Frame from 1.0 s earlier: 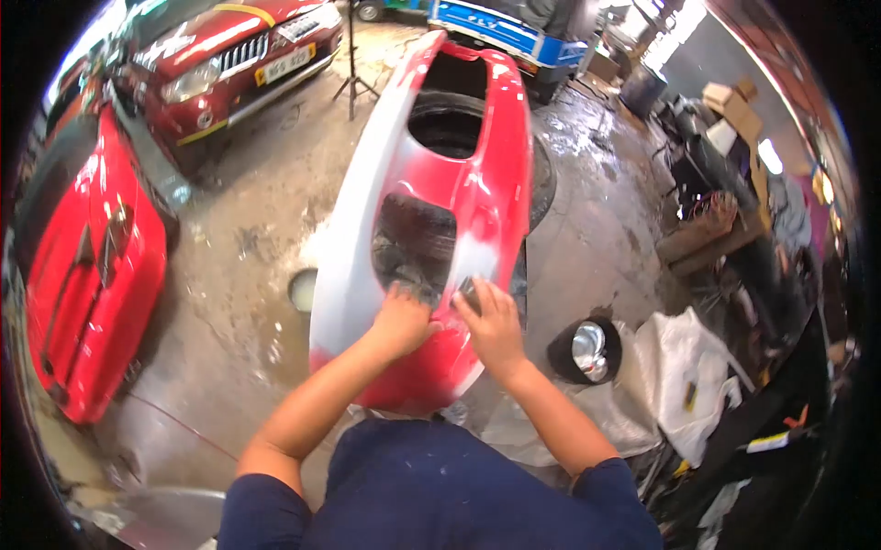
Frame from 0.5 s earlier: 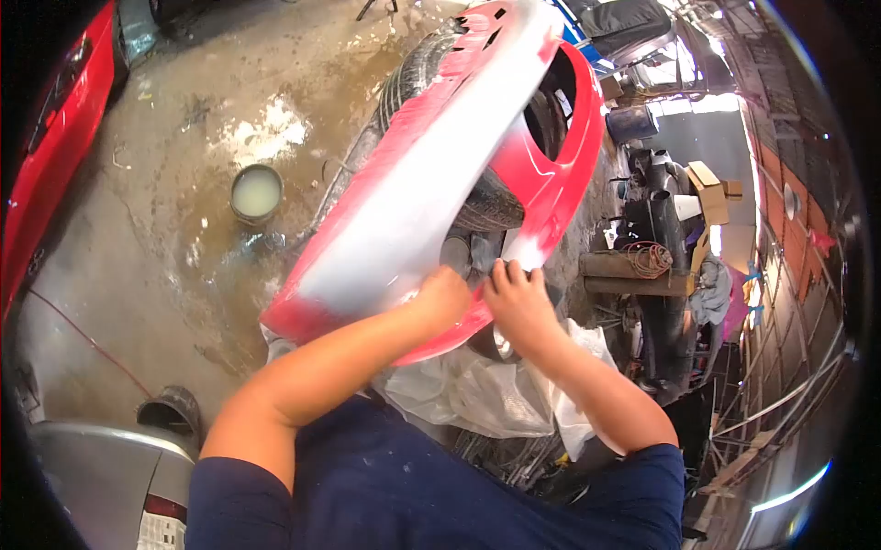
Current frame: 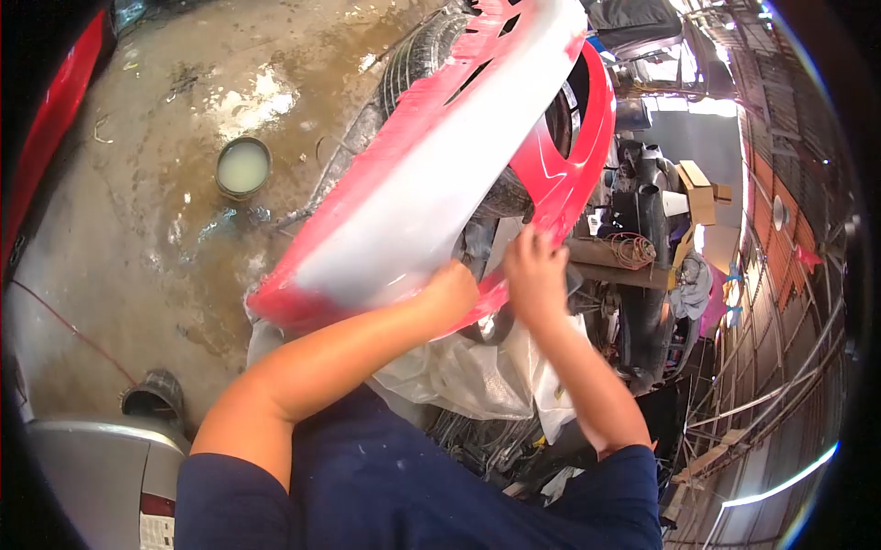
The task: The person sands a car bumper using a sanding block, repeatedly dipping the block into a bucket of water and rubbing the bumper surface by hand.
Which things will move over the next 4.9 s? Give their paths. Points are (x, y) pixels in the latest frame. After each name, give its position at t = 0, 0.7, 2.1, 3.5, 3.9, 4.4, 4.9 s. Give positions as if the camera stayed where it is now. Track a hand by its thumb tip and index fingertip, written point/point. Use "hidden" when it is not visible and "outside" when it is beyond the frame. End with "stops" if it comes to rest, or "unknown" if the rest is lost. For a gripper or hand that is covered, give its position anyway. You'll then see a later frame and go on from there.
small dark sanding block: (507, 265) (505, 261) (500, 276) (460, 393) (399, 456) (403, 455) (442, 405)
left hand: (451, 304)/(447, 301) (449, 305)/(446, 302) (448, 303)/(445, 299) (494, 311)/(506, 260) (540, 276)/(548, 232) (488, 322)/(502, 287) (404, 413)/(399, 380)
right hand: (521, 265)/(523, 243) (518, 281)/(511, 267) (508, 305)/(495, 294) (452, 396)/(466, 382) (393, 458)/(398, 450) (401, 457)/(404, 450) (439, 413)/(445, 394)

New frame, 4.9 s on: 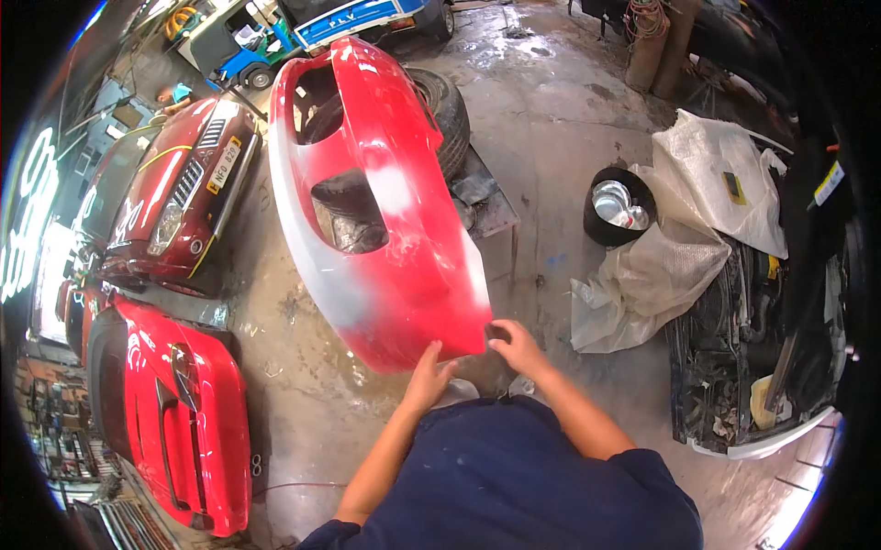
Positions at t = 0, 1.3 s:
left hand: (455, 363)/(437, 340) (339, 313)/(338, 312)
right hand: (492, 343)/(495, 322) (360, 141)/(367, 131)

